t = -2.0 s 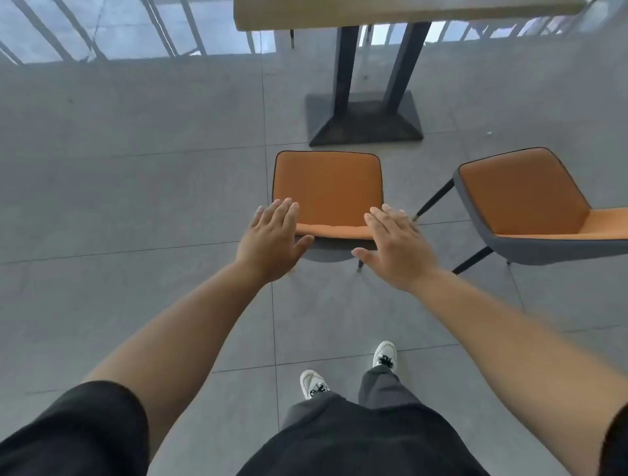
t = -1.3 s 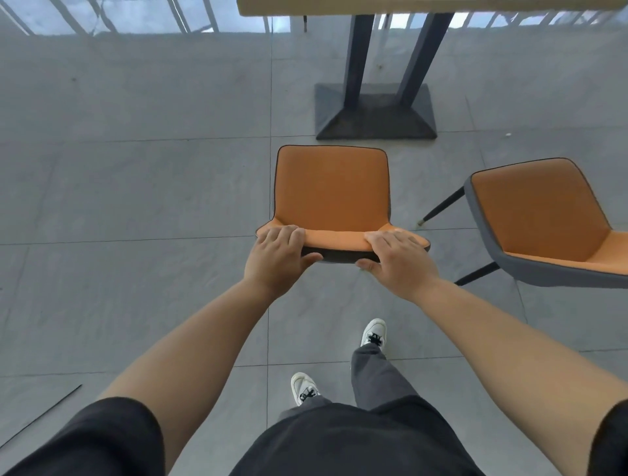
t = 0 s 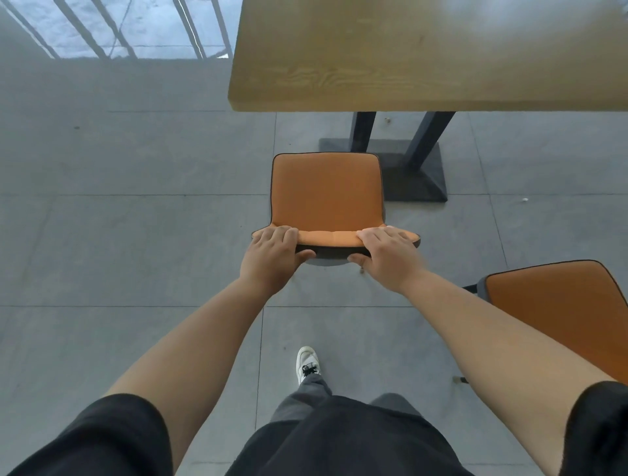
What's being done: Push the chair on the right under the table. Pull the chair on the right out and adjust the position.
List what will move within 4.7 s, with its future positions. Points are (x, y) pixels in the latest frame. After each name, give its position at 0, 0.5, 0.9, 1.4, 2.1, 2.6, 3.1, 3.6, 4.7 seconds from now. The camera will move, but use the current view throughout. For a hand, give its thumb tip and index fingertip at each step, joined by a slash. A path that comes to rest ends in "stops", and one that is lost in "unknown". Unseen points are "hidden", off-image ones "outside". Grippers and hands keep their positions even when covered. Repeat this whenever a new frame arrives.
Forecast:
orange chair with grey back: (328, 209) (322, 193) (323, 196) (336, 197) stops
orange chair with grey back: (567, 314) (567, 314) (567, 314) (567, 314) (567, 314) (567, 314) (567, 314) (567, 314) (529, 278)
left hand: (310, 252)/(291, 239) (294, 218)/(276, 211) (296, 224)/(278, 215) (317, 226)/(301, 200) outside outside outside outside outside
right hand: (352, 257)/(363, 240) (335, 228)/(348, 215) (336, 232)/(347, 219) (371, 237)/(387, 213) outside outside outside outside outside

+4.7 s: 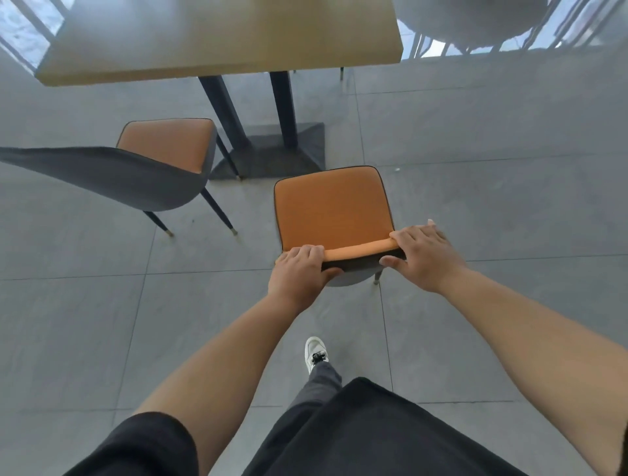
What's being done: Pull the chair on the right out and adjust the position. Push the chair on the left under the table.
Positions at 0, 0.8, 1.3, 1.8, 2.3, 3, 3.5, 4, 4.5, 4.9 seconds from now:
orange chair with grey back: (336, 224) (326, 172) (321, 160) (320, 163) stops
left hand: (338, 268)/(318, 258) (322, 159)/(308, 159) (302, 134)/(294, 133) (293, 136)/(288, 134) (348, 84)/(338, 75) (484, 18)/(471, 4) outside outside outside outside
right hand: (383, 259)/(396, 239) (359, 142)/(372, 143) (337, 119)/(352, 123) (326, 119)/(345, 125) (385, 95)/(399, 90) (529, 24)/(542, 12) outside outside outside outside

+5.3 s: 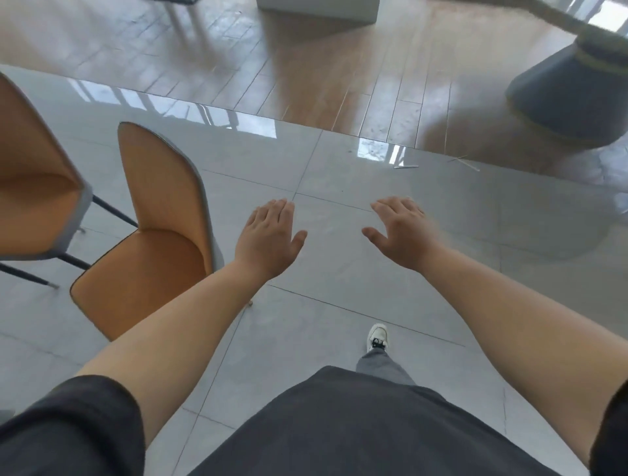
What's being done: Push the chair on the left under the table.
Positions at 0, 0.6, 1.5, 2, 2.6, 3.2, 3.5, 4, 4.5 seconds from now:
orange chair with grey back: (157, 236) (157, 236) (157, 236) (153, 254) (133, 266) (118, 298) (94, 346) (61, 415) (56, 432)
left hand: (302, 233)/(287, 204) (249, 142)/(225, 132) (152, 136)/(132, 160) (172, 145)/(171, 173) (130, 138)/(141, 167) (99, 164)/(117, 182) (59, 208)/(80, 229) (1, 287)/(22, 310) outside/(3, 332)
right hand: (368, 230)/(378, 207) (291, 121)/(286, 105) (139, 125)/(118, 130) (156, 129)/(138, 145) (111, 127)/(101, 147) (74, 149)/(69, 169) (38, 197)/(31, 216) outside outside

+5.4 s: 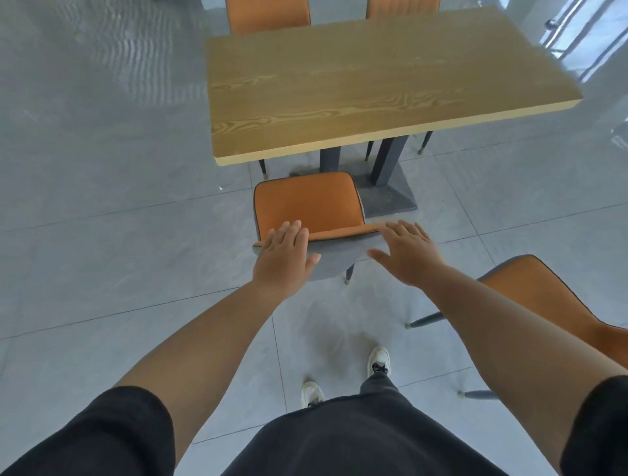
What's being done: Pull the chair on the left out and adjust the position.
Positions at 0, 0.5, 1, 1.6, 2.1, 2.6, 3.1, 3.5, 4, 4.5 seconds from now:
orange chair with grey back: (549, 304) (549, 304) (549, 304) (549, 304) (549, 304) (549, 304) (549, 304) (513, 326) (511, 326) (505, 321)
left hand: (316, 253)/(303, 228) (413, 281)/(401, 246) outside outside outside outside outside outside outside outside
right hand: (370, 249)/(382, 225) (480, 298)/(495, 268) outside outside outside outside outside outside outside outside

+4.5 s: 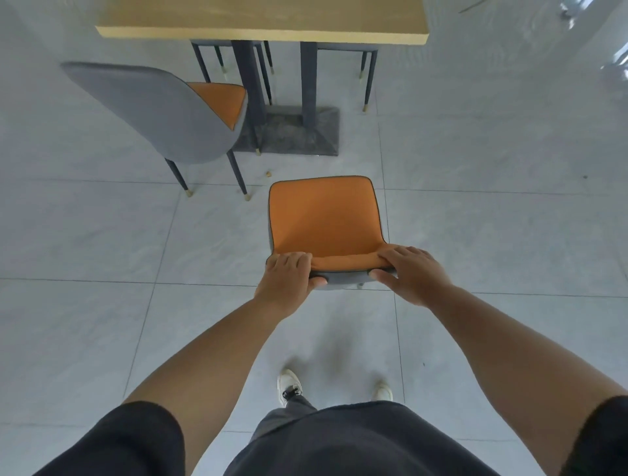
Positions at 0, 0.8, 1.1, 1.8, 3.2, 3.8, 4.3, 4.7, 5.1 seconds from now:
orange chair with grey back: (328, 231) (332, 181) (342, 152) (353, 120) (348, 121) stops
left hand: (323, 277)/(308, 258) (311, 184)/(302, 177) (333, 137)/(321, 137) (351, 88)/(338, 89) (343, 86)/(331, 89) stops
right hand: (373, 270)/(378, 259) (352, 182)/(361, 180) (372, 133)/(381, 140) (388, 82)/(391, 93) (380, 79)/(383, 91) (379, 80)/(383, 88) (378, 88)/(385, 91) (381, 89)/(388, 93) (381, 83)/(391, 93)

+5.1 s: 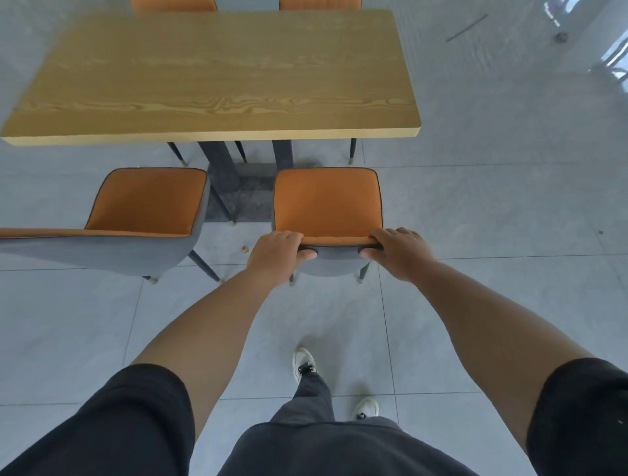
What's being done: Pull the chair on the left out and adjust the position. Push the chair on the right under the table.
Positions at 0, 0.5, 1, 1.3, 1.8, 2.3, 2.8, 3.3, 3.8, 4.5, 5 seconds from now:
orange chair with grey back: (137, 222) (137, 222) (137, 222) (137, 222) (137, 222) (137, 222) (137, 222) (137, 222) (137, 222) (129, 216) (122, 247)
orange chair with grey back: (328, 219) (331, 245) (335, 270) (334, 280) (336, 285) (333, 280) stops
left hand: (314, 249)/(295, 251) (321, 298)/(303, 300) (325, 353)/(306, 354) (324, 372)/(304, 369) (327, 388)/(305, 386) (241, 383)/(223, 354) outside outside outside outside outside
right hand: (362, 249)/(377, 250) (375, 298)/(390, 300) (385, 354)/(401, 357) (385, 375)/(400, 374) (387, 392)/(401, 386) (331, 383)/(340, 340) (109, 388)/(149, 341) (12, 306)/(49, 271) outside/(21, 227) outside/(25, 245) outside/(2, 299)

